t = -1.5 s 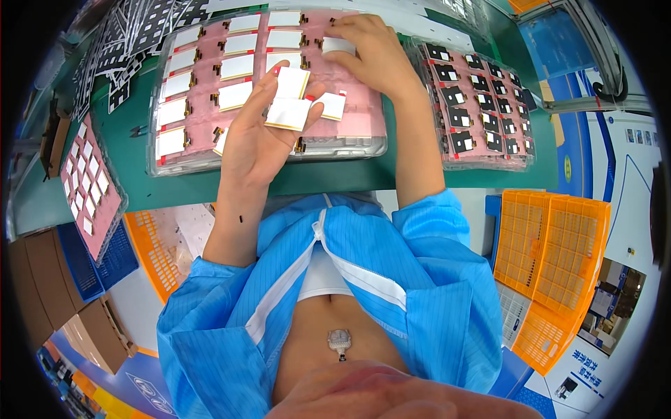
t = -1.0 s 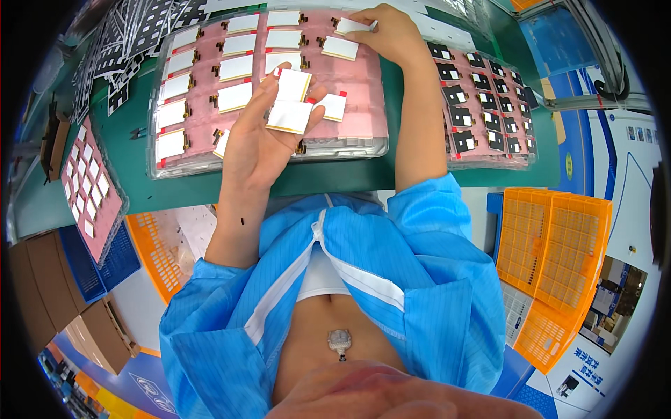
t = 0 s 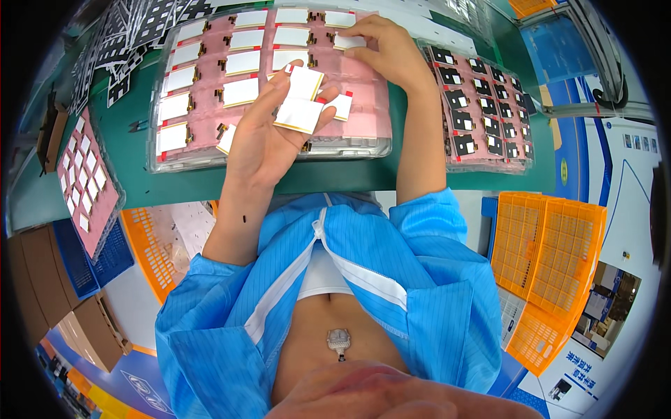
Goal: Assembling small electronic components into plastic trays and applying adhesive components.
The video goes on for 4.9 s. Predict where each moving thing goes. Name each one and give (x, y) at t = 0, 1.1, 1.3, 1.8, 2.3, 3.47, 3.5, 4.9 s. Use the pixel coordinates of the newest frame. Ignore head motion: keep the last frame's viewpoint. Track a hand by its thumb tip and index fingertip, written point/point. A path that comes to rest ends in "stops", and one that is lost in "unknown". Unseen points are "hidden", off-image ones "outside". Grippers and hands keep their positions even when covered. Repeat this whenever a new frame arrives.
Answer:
white panel with flex cable: (340, 106) (348, 59) stops
white panel with flex cable: (299, 114) (296, 106) (307, 106) (357, 86) hidden (342, 88) stops
white panel with flex cable: (305, 84) (292, 77) (301, 75) (270, 70) (337, 87) (344, 118) (344, 119) (369, 113)
white panel with flex cable: (228, 140) (228, 140) (228, 140) (228, 140) (228, 140) (239, 147) (239, 147) (243, 122)
left hand: (279, 79)/(300, 64) (243, 74)/(287, 61) (245, 76)/(292, 58) (235, 80)/(260, 52) (300, 105)/(313, 72) (229, 166)/(238, 124) (229, 166)/(238, 125) (244, 142)/(235, 114)
right hand: (347, 52)/(341, 32) (348, 75)/(351, 47) (325, 122)/(320, 88) (363, 104)/(363, 75) (360, 110)/(370, 75) (345, 137)/(346, 96) (348, 138)/(349, 99) (373, 132)/(381, 103)

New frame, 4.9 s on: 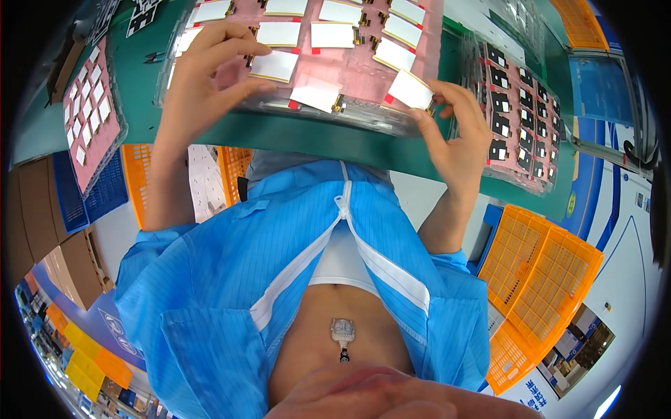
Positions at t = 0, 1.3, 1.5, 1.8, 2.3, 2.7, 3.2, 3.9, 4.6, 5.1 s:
white panel with flex cable: (410, 90) (396, 91) (387, 88) (383, 77) (386, 82) stops
white panel with flex cable: (316, 94) (316, 94) (316, 94) (316, 94) (313, 90) (313, 87) (334, 74) (324, 80) (339, 78) (333, 68)
left hand: (269, 89)/(265, 57) (260, 82)/(265, 53) (261, 83)/(271, 52) (262, 78)/(267, 51) (288, 111)/(281, 101) (283, 111)/(270, 93) (264, 97)/(256, 80) (310, 103)/(321, 80) (315, 85)/(331, 69) (309, 74)/(335, 55)
right hand: (410, 110)/(427, 83) (395, 81)/(376, 51) (386, 79)/(373, 47) (371, 105)/(370, 88) (328, 114)/(335, 85) (341, 99)/(336, 79) (373, 84)/(367, 67) (364, 88)/(358, 56) (382, 97)/(380, 87) (400, 95)/(399, 84)

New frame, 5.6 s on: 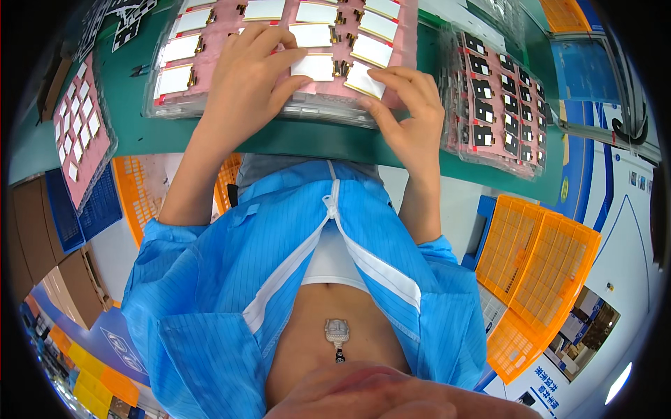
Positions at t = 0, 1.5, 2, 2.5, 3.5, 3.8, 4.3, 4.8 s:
black adhesive sticker: hidden hidden hidden outside outside outside outside (407, 96)
left hand: (298, 78)/(301, 52) (145, 39)/(141, 35) (133, 62)/(129, 58) outside outside outside outside (316, 3)/outside
right hand: (370, 96)/(375, 75) outside outside outside outside outside outside (444, 75)/(444, 65)

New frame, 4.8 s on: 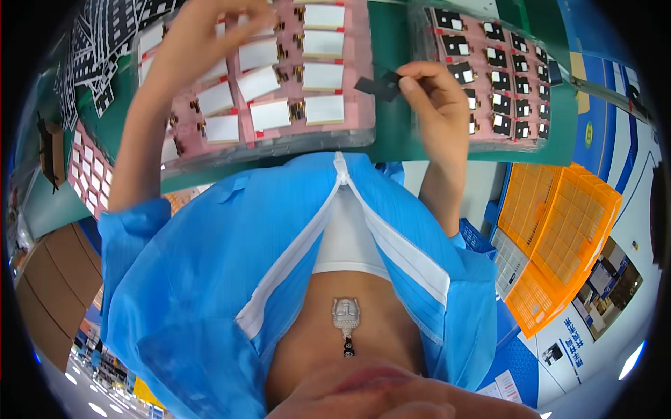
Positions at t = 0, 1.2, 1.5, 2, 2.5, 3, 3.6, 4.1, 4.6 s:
black adhesive sticker: (379, 86) (326, 113) (326, 114) (325, 114) (325, 114) (324, 111) (324, 118) stops
left hand: (251, 33)/(251, 14) (299, 129)/(302, 94) (299, 130)/(302, 95) (297, 127)/(299, 94) (295, 127)/(298, 95) (301, 128)/(306, 97) outside outside outside
right hand: (397, 81)/(396, 69) (342, 100)/(343, 95) (340, 101)/(343, 96) (336, 102)/(340, 96) (335, 107)/(342, 101) (336, 107)/(339, 103) outside outside outside

